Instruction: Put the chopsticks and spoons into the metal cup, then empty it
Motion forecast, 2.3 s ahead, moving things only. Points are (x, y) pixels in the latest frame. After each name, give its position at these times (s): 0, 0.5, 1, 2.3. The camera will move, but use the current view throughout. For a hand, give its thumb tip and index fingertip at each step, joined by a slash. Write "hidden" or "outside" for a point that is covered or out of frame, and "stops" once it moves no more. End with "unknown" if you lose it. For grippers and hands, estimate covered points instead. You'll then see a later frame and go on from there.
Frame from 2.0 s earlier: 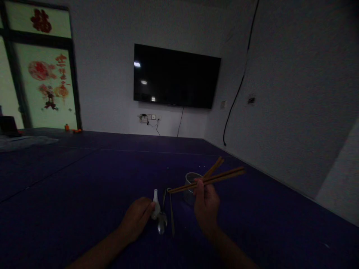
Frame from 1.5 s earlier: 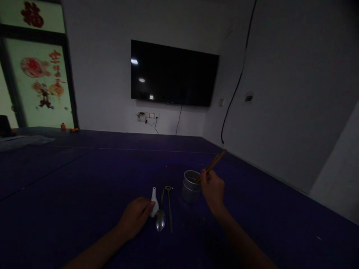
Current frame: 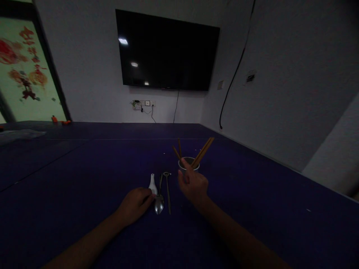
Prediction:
metal cup: (189, 168) (189, 168) (200, 162) (199, 168)
bunch of wooden chopsticks: (201, 154) (201, 154) (201, 154) (209, 160)
left hand: (155, 195)/(152, 205) (154, 194)/(151, 204) (155, 194)/(152, 204) (201, 182)/(195, 162)
right hand: (181, 169)/(183, 159) (197, 156)/(202, 153) (208, 157)/(211, 166) (200, 163)/(204, 172)

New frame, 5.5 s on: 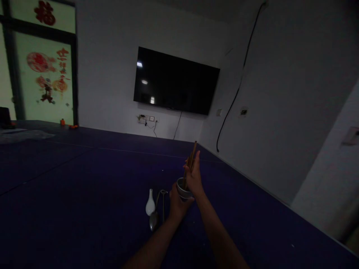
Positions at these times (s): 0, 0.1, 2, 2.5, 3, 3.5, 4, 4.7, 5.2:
bunch of wooden chopsticks: (191, 163) (189, 164) hidden hidden hidden hidden (196, 173) stops
thin long-handled metal spoon: (163, 205) (163, 205) (163, 205) (163, 205) (163, 205) (163, 205) (163, 205) (163, 198) (154, 217)
left hand: (192, 200)/(180, 183) (192, 199)/(180, 183) (193, 199)/(178, 183) (192, 199)/(178, 183) (192, 200)/(177, 183) (194, 202)/(176, 182) (179, 188)/(165, 170) (149, 200)/(149, 205) (148, 203)/(154, 197)

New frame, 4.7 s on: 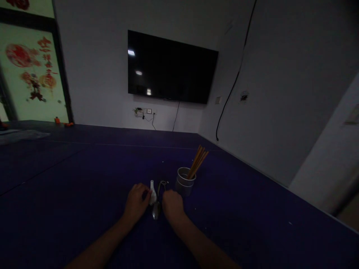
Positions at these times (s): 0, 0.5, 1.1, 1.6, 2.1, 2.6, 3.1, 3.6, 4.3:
wide steel spoon: (156, 207) (156, 207) (156, 207) (156, 207) (156, 207) (156, 207) (156, 207) (158, 204) (163, 188)
thin long-handled metal spoon: (164, 188) (157, 207) hidden hidden hidden hidden (200, 171) stops
left hand: (151, 191)/(151, 195) (151, 193)/(156, 187) (151, 193)/(154, 181) (151, 190)/(152, 178) (150, 190)/(152, 180) (150, 190)/(153, 181) (151, 191)/(154, 185) (151, 191)/(154, 193) (152, 192)/(153, 196)
right hand: (169, 198)/(165, 201) (155, 199)/(153, 205) (155, 200)/(149, 195) (195, 167)/(192, 172) (191, 170)/(190, 173) (198, 168)/(205, 165) (163, 189)/(161, 188) (158, 203)/(159, 202) (169, 196)/(165, 192)

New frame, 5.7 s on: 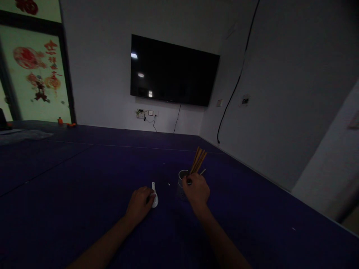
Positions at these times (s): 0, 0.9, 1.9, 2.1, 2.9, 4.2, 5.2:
white ceramic soup spoon: (155, 197) (153, 195) (164, 185) (168, 188) (188, 175) (181, 176) (183, 177)
left hand: (154, 194)/(155, 197) (156, 201)/(155, 192) (156, 199)/(162, 190) (157, 204)/(166, 198) (159, 205)/(158, 211) (155, 204)/(153, 212) (159, 201)/(154, 211)
right hand: (186, 176)/(187, 182) (191, 171)/(195, 182) (194, 176)/(193, 178) (173, 183)/(174, 186) (189, 171)/(187, 177) (179, 178)/(184, 185) (181, 183)/(197, 176)

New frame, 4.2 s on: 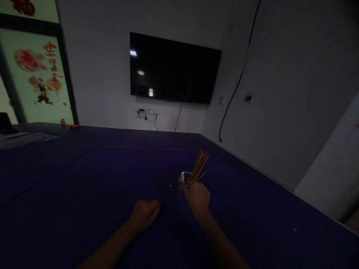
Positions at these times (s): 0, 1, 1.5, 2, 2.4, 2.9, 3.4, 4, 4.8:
metal cup: (185, 186) (189, 184) (210, 179) (210, 179) (208, 180) (208, 180) (208, 180) (208, 180) hidden
bunch of wooden chopsticks: (199, 167) (199, 169) (221, 165) (221, 166) (222, 166) (222, 166) (222, 166) (222, 166) hidden
white ceramic soup spoon: (183, 177) (185, 178) (204, 173) (204, 172) (204, 172) (204, 172) (204, 172) (204, 172) hidden
thin long-handled metal spoon: (202, 176) (203, 177) (224, 174) (225, 174) (224, 175) (222, 178) (222, 178) hidden hidden
left hand: (158, 205)/(156, 213) (161, 202)/(157, 212) (160, 201)/(154, 211) (158, 200)/(152, 209) (159, 199)/(152, 209) (154, 199)/(159, 201) (150, 211)/(151, 220) (148, 205)/(150, 212) (154, 193)/(153, 189)
right hand: (180, 180)/(185, 186) (183, 184)/(198, 177) (200, 178)/(215, 175) (199, 177)/(224, 176) (194, 182)/(215, 176) (170, 204)/(167, 210) (169, 206)/(167, 212) (193, 188)/(193, 181) unknown

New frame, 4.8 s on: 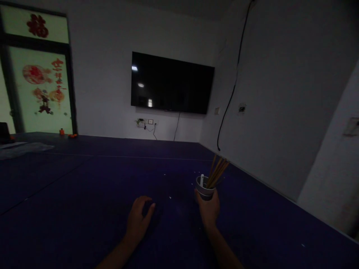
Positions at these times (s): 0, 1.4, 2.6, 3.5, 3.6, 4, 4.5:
bunch of wooden chopsticks: hidden (103, 170) (112, 168) (113, 167) (112, 167) (112, 168) (108, 167)
left hand: (153, 206)/(152, 201) (121, 185)/(107, 180) (126, 185)/(109, 178) (120, 169)/(117, 168) (121, 170)/(118, 167) (121, 166)/(118, 169) (116, 160)/(114, 164)

